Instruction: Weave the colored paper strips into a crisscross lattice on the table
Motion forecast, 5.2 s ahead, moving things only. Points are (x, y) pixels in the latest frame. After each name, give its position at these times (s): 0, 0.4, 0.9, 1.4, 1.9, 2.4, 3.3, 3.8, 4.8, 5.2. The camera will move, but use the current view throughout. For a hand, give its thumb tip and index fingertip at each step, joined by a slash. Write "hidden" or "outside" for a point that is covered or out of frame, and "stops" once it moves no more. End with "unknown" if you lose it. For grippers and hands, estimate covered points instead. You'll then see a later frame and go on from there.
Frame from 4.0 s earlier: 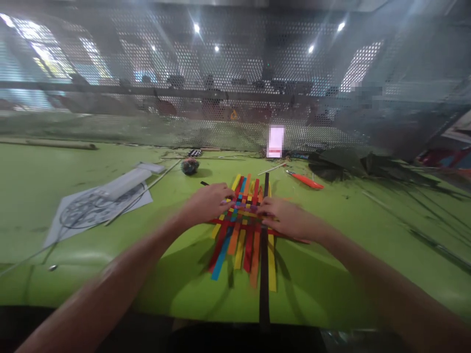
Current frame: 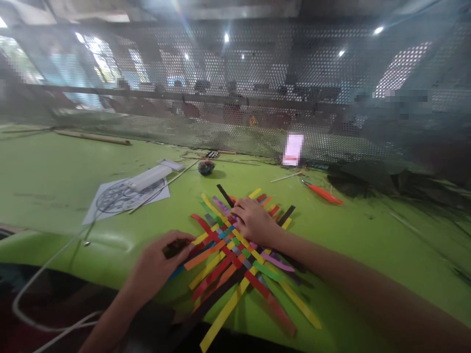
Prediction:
left hand: (196, 243)/(194, 243) (192, 245)/(191, 245) (189, 241)/(191, 241) (222, 238)/(219, 233) (218, 240)/(220, 235) (216, 241)/(220, 235) (227, 228)/(227, 222) (227, 230)/(229, 228) (228, 228)/(233, 219) (234, 225)/(235, 214)
right hand: (237, 219)/(230, 215) (237, 219)/(231, 215) (237, 219)/(232, 219) (236, 220)/(231, 219) (241, 214)/(233, 214) (239, 216)/(232, 218) (237, 217)/(233, 220) (240, 212)/(236, 216) (248, 206)/(245, 204) (248, 206)/(245, 206)

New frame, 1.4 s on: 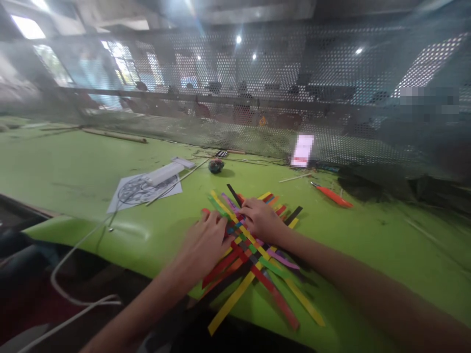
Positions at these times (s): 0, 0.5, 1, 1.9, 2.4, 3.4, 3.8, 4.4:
left hand: (230, 234)/(227, 229) (226, 236)/(228, 231) (224, 236)/(228, 231) (235, 224)/(235, 219) (234, 226)/(237, 225) (236, 224)/(241, 217) (242, 222)/(243, 212) (247, 222)/(246, 216)
right hand: (243, 218)/(239, 216) (248, 212)/(240, 212) (246, 214)/(240, 215) (244, 215)/(240, 218) (248, 211)/(243, 214) (255, 205)/(252, 203) (255, 205)/(253, 205) (259, 202)/(257, 201)

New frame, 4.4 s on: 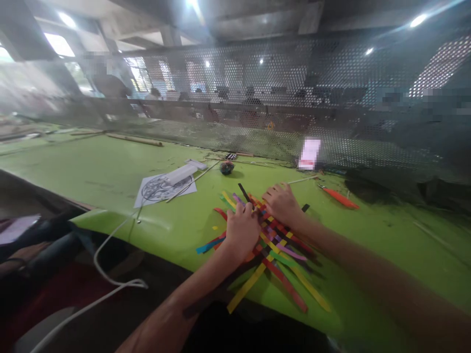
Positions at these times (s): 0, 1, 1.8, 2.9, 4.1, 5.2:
right hand: (267, 201)/(265, 201) (264, 204)/(258, 199) (262, 212)/(259, 217) (268, 209)/(263, 211) (266, 212)/(259, 210) (263, 213)/(261, 214)

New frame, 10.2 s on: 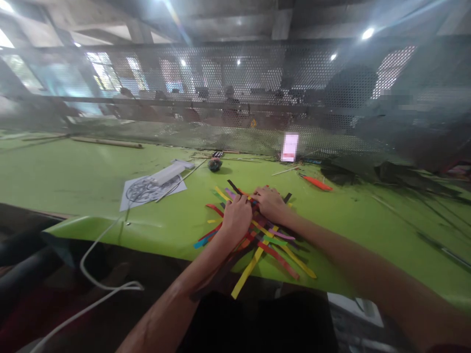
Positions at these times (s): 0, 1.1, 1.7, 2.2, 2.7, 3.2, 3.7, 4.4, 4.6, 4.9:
left hand: (248, 208)/(249, 207) (248, 208)/(250, 207) (249, 207)/(250, 206) (248, 209)/(250, 207) (249, 208)/(250, 208) (251, 209)/(250, 209) (250, 209)/(250, 209) (249, 209)/(250, 206) (248, 207)/(252, 202) (248, 209)/(256, 198)
right hand: (257, 200)/(251, 199) (256, 198)/(251, 199) (257, 199)/(250, 199) (275, 187)/(266, 187) (242, 195)/(237, 190) (244, 193)/(240, 190) (250, 187)/(245, 186) (255, 186)/(249, 181) (274, 208)/(274, 208) (274, 213)/(270, 210)

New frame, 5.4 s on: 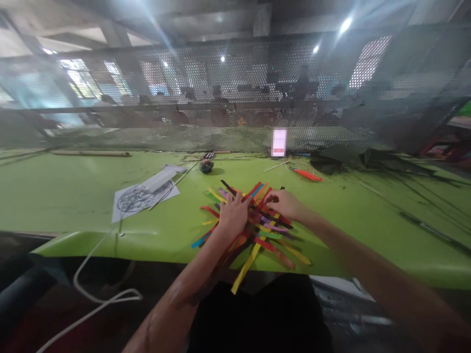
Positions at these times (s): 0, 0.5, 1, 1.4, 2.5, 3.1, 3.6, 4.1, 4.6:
left hand: (244, 206)/(251, 197) (244, 205)/(251, 198) (246, 206)/(251, 200) (246, 205)/(250, 200) (246, 206)/(250, 201) (244, 206)/(245, 206) (244, 206)/(245, 203) stops
right hand: (267, 204)/(264, 206) (266, 204)/(264, 208) (249, 186)/(246, 187) (239, 191)/(227, 187) (250, 196)/(245, 197) (252, 194)/(247, 197) (251, 197)/(245, 199) (252, 198)/(247, 200) (250, 195)/(244, 193)

